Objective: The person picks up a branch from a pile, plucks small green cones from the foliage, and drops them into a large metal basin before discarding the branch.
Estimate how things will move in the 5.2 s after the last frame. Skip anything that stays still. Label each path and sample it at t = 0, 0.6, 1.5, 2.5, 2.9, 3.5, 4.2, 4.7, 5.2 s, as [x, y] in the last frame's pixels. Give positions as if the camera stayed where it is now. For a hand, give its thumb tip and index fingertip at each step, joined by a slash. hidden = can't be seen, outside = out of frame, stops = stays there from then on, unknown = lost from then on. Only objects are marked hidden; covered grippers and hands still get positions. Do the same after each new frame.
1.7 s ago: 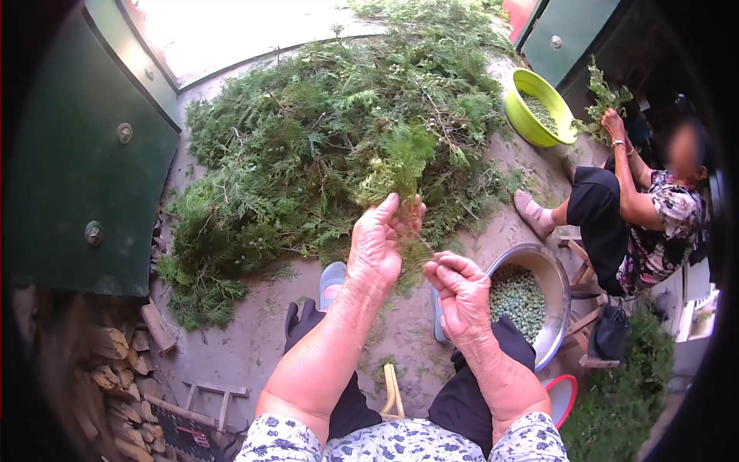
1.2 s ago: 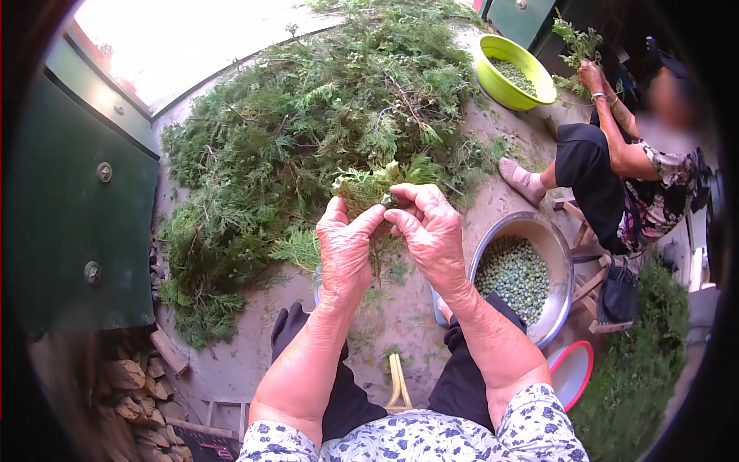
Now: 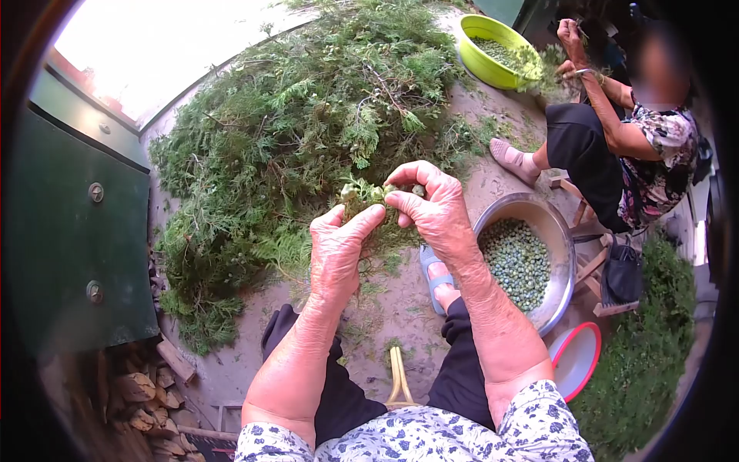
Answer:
cypress sprig with cones: [364, 206] [367, 212] [371, 222] [384, 297] [385, 404] [366, 425] [399, 434] [378, 419] [347, 414]
small green cones: [418, 191] [419, 175] hidden hidden hidden hidden [415, 414] hidden hidden
left hand: [381, 210]/[375, 197] [374, 210]/[367, 209] [378, 220]/[377, 213] [397, 294]/[398, 280] [393, 402]/[393, 383] [394, 423]/[388, 410] [400, 424]/[401, 415] [365, 402]/[373, 403] [349, 398]/[358, 405]
right hand: [390, 195]/[387, 177] [423, 172]/[415, 162] [405, 192]/[390, 193] [399, 283]/[395, 274] [407, 370]/[392, 367] [385, 429]/[388, 416] [409, 425]/[400, 410] [540, 327]/[545, 316] [549, 315]/[546, 306]

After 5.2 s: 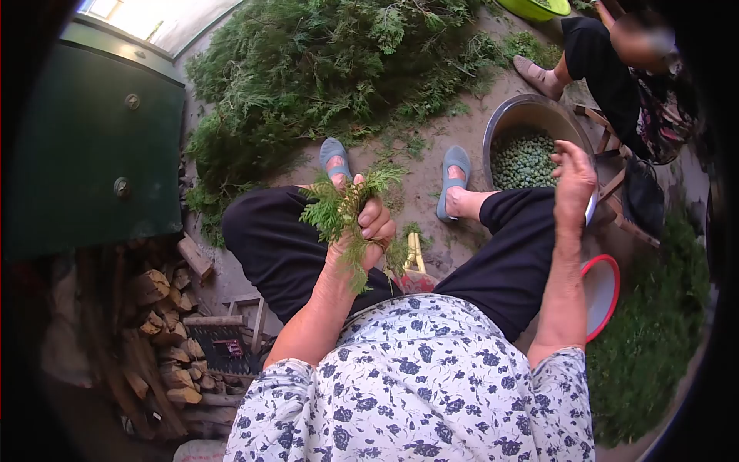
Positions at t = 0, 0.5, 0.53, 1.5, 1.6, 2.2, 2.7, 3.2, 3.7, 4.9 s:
cypress sprig with cones: [349, 210] [367, 209] [367, 210] [413, 196] [418, 193] [378, 154] [390, 141] [453, 116] [446, 89] hidden
left hand: [353, 187]/[362, 197] [365, 200]/[376, 199] [364, 200]/[376, 200] [423, 228]/[425, 220] [422, 226]/[423, 218] [386, 162]/[379, 150] [395, 151]/[398, 151] [411, 185]/[412, 188] [334, 63]/[336, 63] [303, 34]/[308, 35]
right hand: [563, 155]/[558, 144] [380, 214]/[376, 205] [383, 213]/[377, 203] [429, 185]/[419, 188] [439, 182]/[429, 183] [543, 159]/[543, 145] [449, 184]/[445, 181] [473, 161]/[469, 163] [479, 149]/[479, 149] [415, 186]/[414, 187]

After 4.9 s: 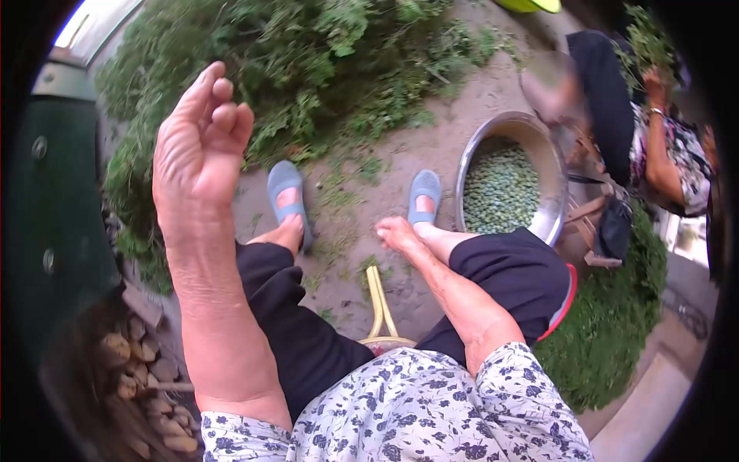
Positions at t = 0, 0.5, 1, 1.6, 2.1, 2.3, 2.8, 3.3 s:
flat green cypress branch: hidden hidden [269, 113] [269, 113] [240, 122] [219, 119] [220, 85] [311, 103]
left hand: [204, 78]/[216, 72] [168, 118]/[186, 103] [174, 120]/[196, 97] [140, 144]/[156, 120] [126, 153]/[138, 138] [112, 159]/[121, 146] [194, 86]/[219, 85] [334, 79]/[311, 51]
right hand: [376, 231]/[373, 229] [326, 195]/[323, 188] [330, 176]/[327, 170] [275, 124]/[287, 123] [266, 127]/[275, 136] [256, 139]/[265, 147] [327, 196]/[344, 217] [403, 256]/[402, 264]

